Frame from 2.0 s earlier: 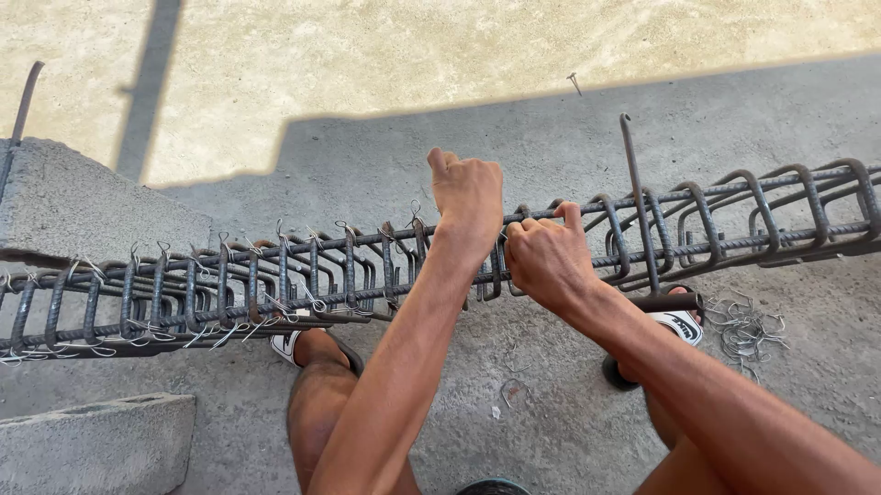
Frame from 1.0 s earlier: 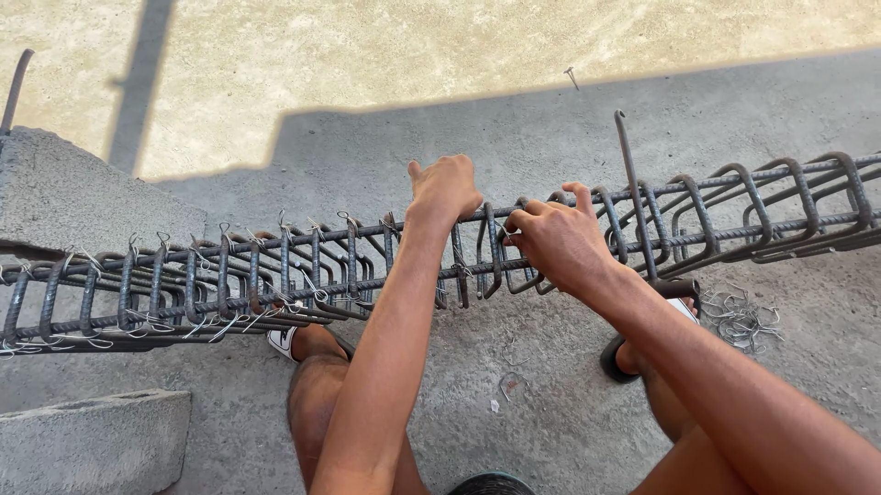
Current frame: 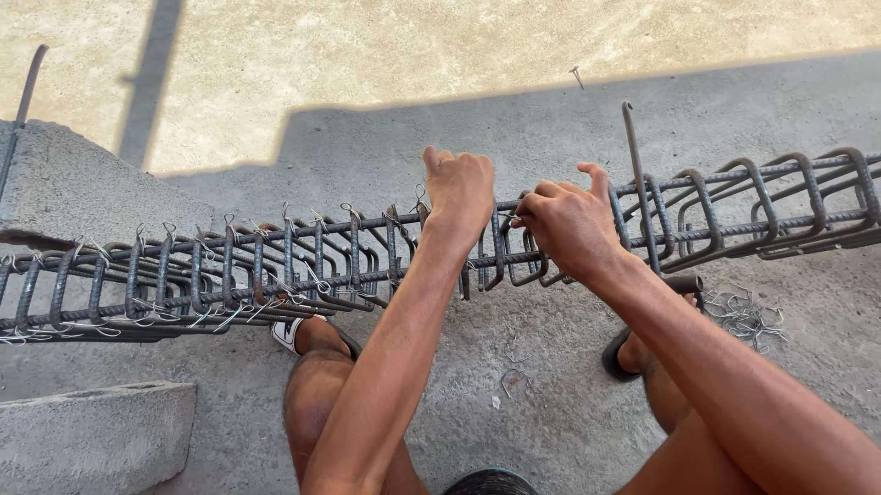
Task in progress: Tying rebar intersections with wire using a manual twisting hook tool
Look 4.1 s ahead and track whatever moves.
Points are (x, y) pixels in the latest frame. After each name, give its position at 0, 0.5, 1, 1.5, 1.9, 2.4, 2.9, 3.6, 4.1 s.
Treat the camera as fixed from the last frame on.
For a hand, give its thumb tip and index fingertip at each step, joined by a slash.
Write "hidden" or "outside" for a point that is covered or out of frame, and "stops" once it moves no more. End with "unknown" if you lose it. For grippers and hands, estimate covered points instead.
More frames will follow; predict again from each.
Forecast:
T-handled metal twisting hook: (643, 208) (643, 208) (643, 208) (643, 208) (643, 208) (643, 208) (643, 208) (642, 211) (648, 235)
thin silver tie wire: (508, 217) (500, 210) (500, 204) (500, 199) (501, 195) (502, 189) hidden hidden hidden
left hand: (463, 187)/(474, 187) (467, 188)/(477, 186) (474, 196)/(482, 190) (488, 208)/(491, 200) (496, 207)/(496, 198) (495, 200)/(485, 204) (486, 199)/(486, 201) (508, 194)/(486, 194) (514, 188)/(501, 186)
right hand: (526, 218)/(528, 213) (508, 211)/(512, 208) (508, 204)/(509, 203) (510, 199)/(512, 201) (513, 190)/(512, 201) (511, 195)/(503, 194) (559, 201)/(558, 193) (645, 247)/(667, 201) (697, 266)/(692, 226)

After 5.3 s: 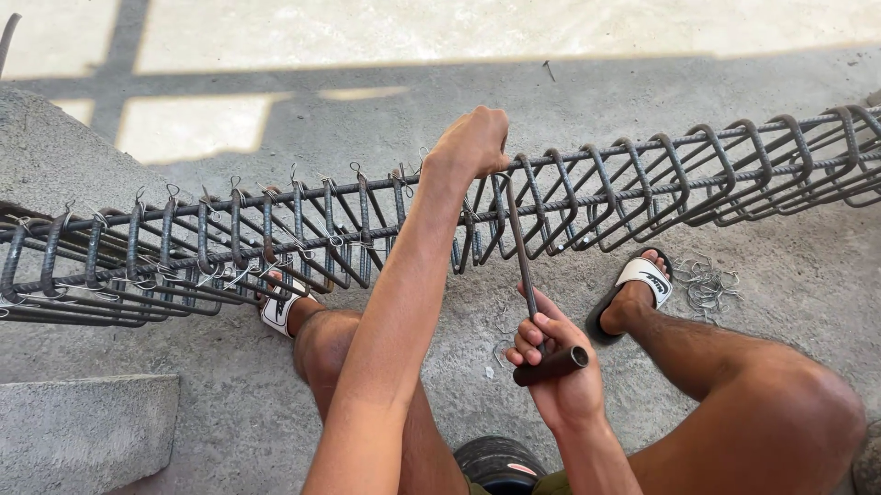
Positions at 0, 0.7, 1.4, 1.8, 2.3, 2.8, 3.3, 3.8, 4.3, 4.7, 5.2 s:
T-handled metal twisting hook: (524, 275) (522, 275) (515, 275) (514, 275) (507, 275) (494, 276) (479, 278) (505, 273) (508, 273) (530, 271) (526, 274)
left hand: (498, 167)/(497, 157) (492, 163)/(496, 164) (496, 168)/(491, 158) (497, 165)/(493, 152) (491, 157)/(496, 153) (499, 160)/(496, 152) (495, 160)/(496, 153) (492, 159)/(499, 156) (500, 165)/(497, 156) (498, 166)/(498, 157) (479, 157)/(493, 153)
right hand: (546, 318)/(523, 284) (540, 322)/(518, 285) (531, 325)/(511, 289) (524, 326)/(508, 290) (514, 325)/(501, 288) (493, 329)/(485, 289) (469, 342)/(477, 293) (516, 363)/(501, 327) (499, 351)/(506, 326) (542, 335)/(551, 307) (536, 337)/(545, 311)

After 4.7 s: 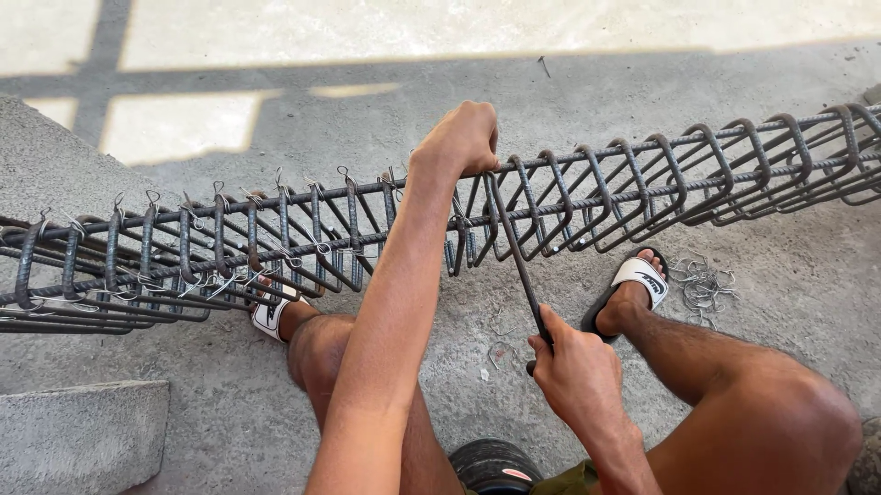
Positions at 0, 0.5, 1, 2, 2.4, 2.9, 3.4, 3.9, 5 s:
T-handled metal twisting hook: (524, 278) (520, 281) (528, 287) (542, 285) (544, 286) (546, 287) (545, 286) (570, 266) (570, 240)
left hand: (491, 169)/(491, 160) (472, 161)/(486, 156) (472, 159)/(480, 162) (482, 166)/(480, 169) (493, 167)/(477, 169) (490, 158)/(480, 168) (486, 164)/(480, 169) (479, 159)/(491, 162) (489, 174)/(467, 170)
right hand: (537, 342)/(546, 313) (531, 344)/(540, 317) (538, 354)/(530, 329) (581, 334)/(551, 318) (575, 336)/(546, 317) (583, 338)/(554, 318) (577, 344)/(549, 324) (604, 318)/(603, 320) (626, 281)/(628, 294)

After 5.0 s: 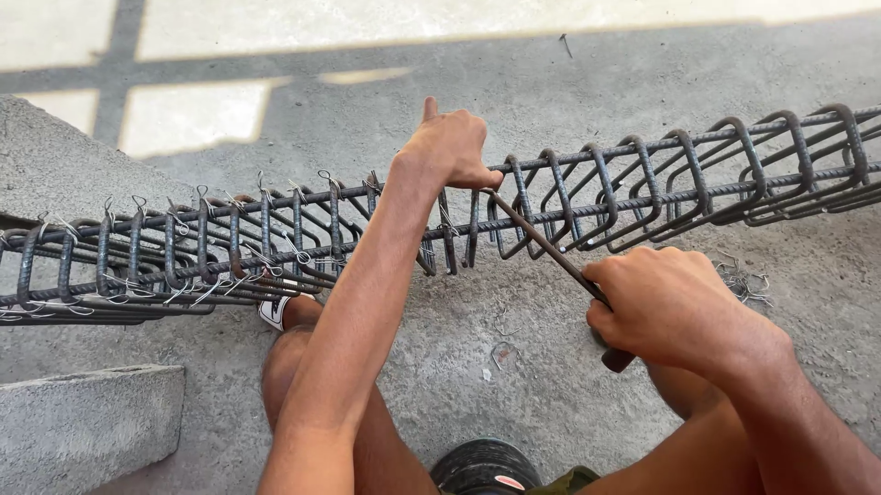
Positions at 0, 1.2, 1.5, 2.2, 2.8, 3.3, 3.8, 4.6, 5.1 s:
T-handled metal twisting hook: (557, 256) (575, 261) (577, 257) (575, 254) (593, 288) (493, 276) (495, 254) (520, 238) (491, 235)
thin silver tie wire: (485, 190) (490, 176) (491, 170) (489, 166) (482, 161) stops
left hand: (486, 173)/(464, 169) (494, 156)/(480, 155) (498, 159)/(480, 154) (497, 149)/(477, 160) (493, 144)/(478, 147) (464, 121)/(457, 121) (458, 123)/(450, 128) stops
right hand: (615, 305)/(618, 318) (630, 315)/(620, 306) (626, 311)/(616, 296) (618, 317)/(624, 316) (640, 352)/(630, 340) (490, 339)/(491, 314) (487, 310)/(491, 284) (510, 297)/(514, 269) (495, 296)/(503, 268)

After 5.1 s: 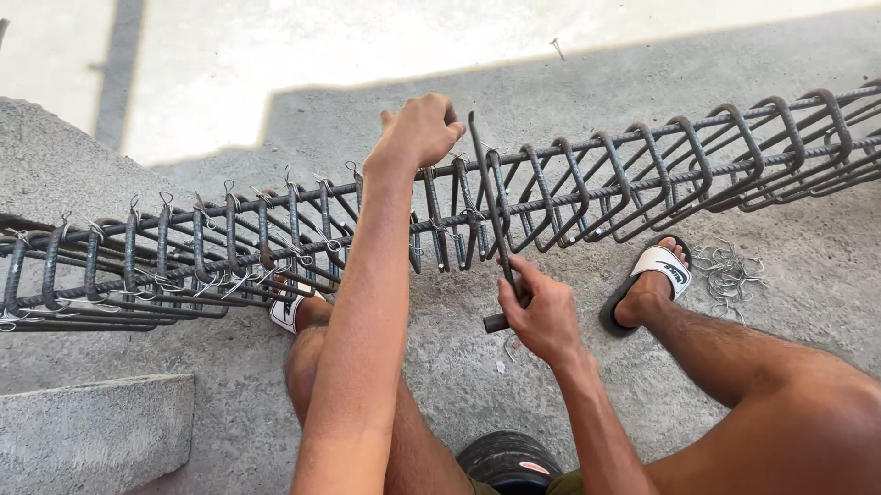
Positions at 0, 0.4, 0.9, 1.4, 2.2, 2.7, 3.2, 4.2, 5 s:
T-handled metal twisting hook: (496, 227) (499, 228) (505, 230) (525, 223) (851, 369) (515, 272) (488, 251) (814, 265) (761, 291)
left hand: (460, 126)/(451, 132) (454, 130)/(452, 137) (451, 131)/(450, 138) (450, 132)/(449, 139) (481, 105)/(471, 110) (453, 105)/(442, 110) (442, 105)/(432, 110) (500, 346)/(500, 348) (507, 363)/(496, 354)
right hand: (502, 285)/(508, 258) (506, 287)/(504, 264) (507, 289)/(505, 266) (521, 282)/(518, 257) (879, 333)/(855, 292) (512, 332)/(514, 306) (490, 303)/(492, 282) (801, 369)/(785, 335) unknown

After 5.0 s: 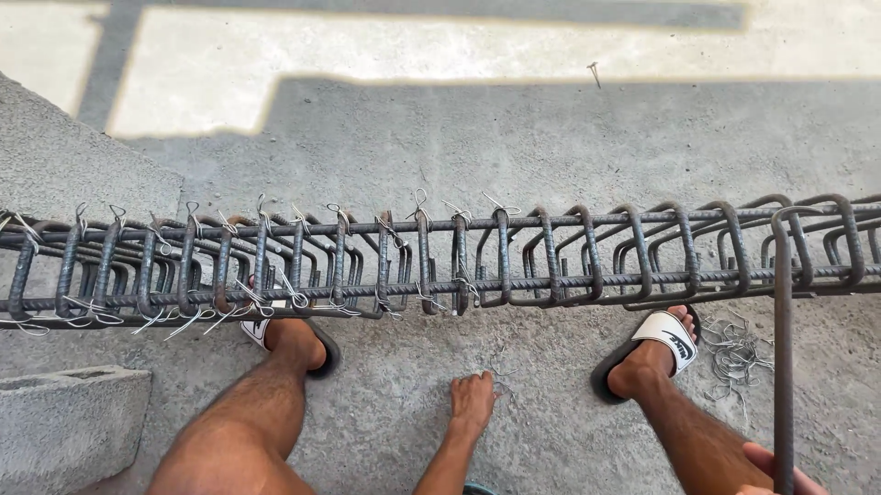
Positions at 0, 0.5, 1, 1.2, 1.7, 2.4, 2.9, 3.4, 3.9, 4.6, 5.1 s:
T-handled metal twisting hook: (788, 387) (767, 378) (732, 376) (701, 367) (669, 229) (640, 234) (667, 250) stops
thin silver tie wire: (496, 388) (497, 385) (497, 366) (497, 358) (503, 357) (529, 353) (542, 325) (530, 330) (533, 337) (557, 396) (551, 407)
left hand: (495, 395)/(486, 384) (483, 387)/(481, 379) (493, 394)/(490, 394) (492, 396)/(496, 396) (556, 412)/(541, 410) (509, 301)/(505, 310) (512, 276)/(515, 289) (514, 271)/(517, 299) (534, 269)/(512, 265) (528, 331)/(470, 349) (520, 340)/(462, 350)

